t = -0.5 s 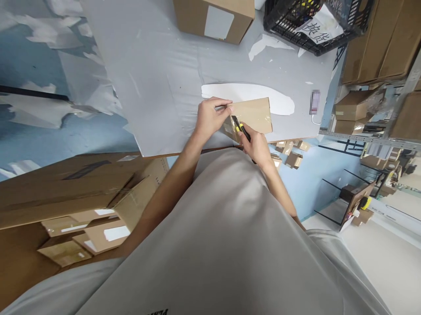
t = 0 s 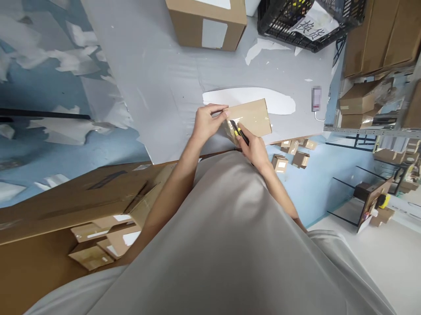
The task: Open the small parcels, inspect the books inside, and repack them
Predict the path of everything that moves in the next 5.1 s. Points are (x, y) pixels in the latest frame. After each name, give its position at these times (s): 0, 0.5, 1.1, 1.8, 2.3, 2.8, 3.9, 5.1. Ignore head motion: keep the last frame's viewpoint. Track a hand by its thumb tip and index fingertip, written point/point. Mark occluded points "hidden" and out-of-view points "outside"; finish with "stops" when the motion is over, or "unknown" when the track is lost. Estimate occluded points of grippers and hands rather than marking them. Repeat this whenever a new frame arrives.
yellow and black utility knife: (239, 132) (235, 131) (237, 137) (238, 145) (268, 126) (265, 121) (276, 122) (272, 124)
left hand: (230, 112)/(229, 109) (230, 113)/(228, 111) (231, 112)/(230, 112) (233, 112)/(229, 113) (237, 126)/(224, 104) (237, 127)/(226, 105) (252, 117)/(249, 104) (265, 124)/(266, 117)
right hand: (234, 134)/(234, 124) (235, 135)/(231, 124) (237, 139)/(235, 129) (242, 151)/(238, 140) (263, 129)/(265, 122) (264, 126)/(263, 119) (274, 123)/(269, 118) (271, 125)/(269, 124)

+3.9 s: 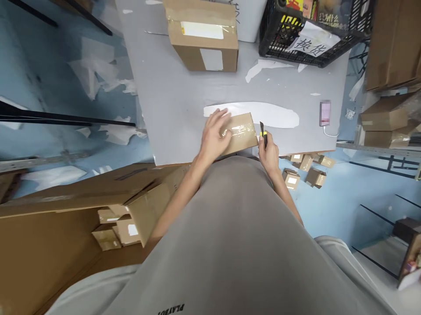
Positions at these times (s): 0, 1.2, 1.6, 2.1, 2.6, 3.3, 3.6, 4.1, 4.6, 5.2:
small taped cardboard parcel: (238, 133) (235, 133) (235, 132) (232, 134) (223, 137) (235, 130) (234, 130) (232, 130) (232, 128) (235, 128)
yellow and black utility knife: (264, 136) (260, 138) (260, 143) (270, 141) (249, 135) (267, 126) (233, 132) (223, 135) (220, 132) (277, 127)
left hand: (235, 130)/(233, 117) (250, 137)/(254, 130) (249, 136)/(253, 131) (244, 136)/(242, 121) (204, 143)/(199, 128) (215, 135)/(211, 124) (216, 137)/(213, 126) (217, 137)/(216, 125) (217, 136)/(216, 125) (215, 136)/(212, 125)
right hand: (260, 137)/(259, 131) (257, 138)/(259, 137) (258, 145)/(260, 145) (263, 141)/(263, 144) (242, 130)/(247, 137) (261, 125)/(262, 131) (233, 134)/(234, 132) (221, 137)/(225, 134) (221, 132)/(220, 131) (270, 127)/(265, 127)

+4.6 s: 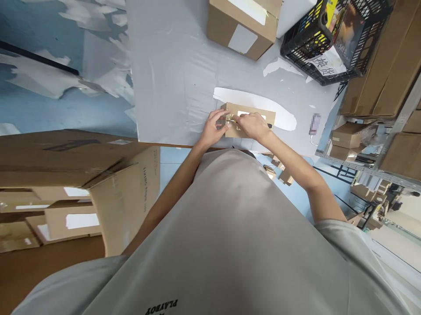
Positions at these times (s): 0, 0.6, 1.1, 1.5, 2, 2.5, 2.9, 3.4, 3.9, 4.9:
small taped cardboard parcel: (247, 121) (249, 122) (245, 121) (238, 120) (239, 117) (248, 122) (252, 124) (253, 123) (253, 124) (254, 126)
yellow and black utility knife: (236, 122) (286, 130) (277, 129) (271, 130) (271, 126) (272, 126) (280, 131) (243, 132) (242, 134) (246, 144)
left hand: (232, 125)/(229, 113) (231, 125)/(224, 112) (231, 124)/(222, 110) (224, 122)/(215, 108) (212, 118)/(202, 106) unknown
right hand: (239, 122)/(235, 121) (281, 128)/(274, 127) (273, 128)/(268, 127) (272, 126)/(262, 128) (267, 124)/(263, 123) (272, 127)/(269, 123) (277, 130)/(274, 126) (242, 133)/(238, 134) (240, 134)/(237, 134) (247, 149)/(247, 147)

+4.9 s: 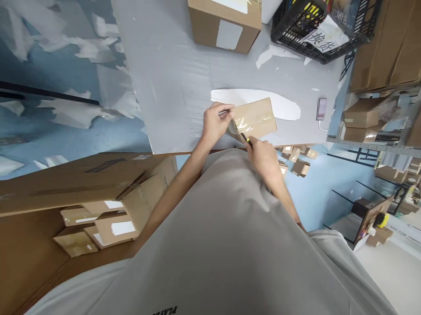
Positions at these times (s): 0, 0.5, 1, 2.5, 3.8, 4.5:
small taped cardboard parcel: (253, 120) (254, 116) (253, 116) (253, 116) (249, 115) (243, 118)
yellow and black utility knife: (247, 140) (278, 127) (271, 121) (281, 121) stops
left hand: (232, 114)/(234, 110) (269, 121)/(270, 117) (269, 118)/(269, 117) (266, 118)/(262, 113) (220, 108)/(221, 107) (237, 135)/(232, 128)
right hand: (249, 144)/(249, 142) (279, 128)/(274, 124) (276, 122)/(270, 117) (284, 124)/(281, 119) (274, 119)/(267, 117) (258, 118)/(262, 100)

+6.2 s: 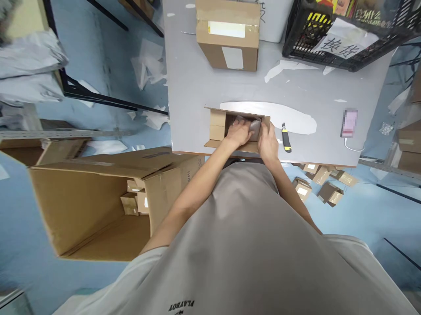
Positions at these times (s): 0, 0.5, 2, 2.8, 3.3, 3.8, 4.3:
small taped cardboard parcel: (237, 132) (241, 130) (226, 187) stops
small pink book: hidden hidden (222, 114) (208, 116) (211, 120) (224, 125) (243, 130)
left hand: (253, 134)/(251, 126) (253, 136)/(254, 128) (207, 111)/(210, 115) (180, 109)/(195, 99) (189, 129)/(202, 132) (217, 139)/(222, 138) (229, 136)/(223, 121)
right hand: (262, 135)/(260, 122) (257, 135)/(257, 124) (236, 117)/(241, 105) (218, 125)/(229, 121) (226, 128)/(233, 122) (228, 138)/(226, 129) (252, 135)/(247, 135)

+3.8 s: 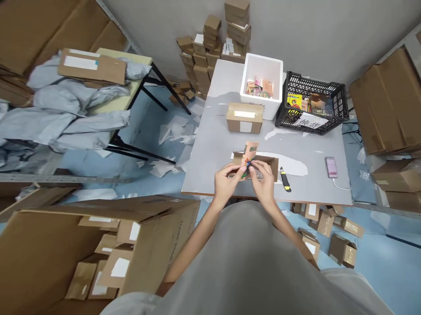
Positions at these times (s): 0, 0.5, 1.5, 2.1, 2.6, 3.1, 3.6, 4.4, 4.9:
small pink book: (248, 159) (260, 163) (271, 148) (260, 155) (262, 148) (266, 157) (259, 150) (261, 159) (254, 153)
left hand: (246, 166)/(245, 169) (251, 167)/(245, 158) (271, 167)/(275, 161) (255, 159)/(251, 159) (264, 165)/(262, 160) (257, 160)/(254, 162) (252, 157)/(251, 156) (253, 162)/(249, 163) (253, 158)/(249, 159)
right hand: (251, 167)/(248, 163) (267, 165)/(262, 167) (272, 158)/(267, 158) (271, 157)/(263, 154) (257, 164)/(256, 157) (274, 159)/(266, 159) (258, 165)/(256, 155) (271, 161)/(263, 161) (271, 159)/(268, 152)

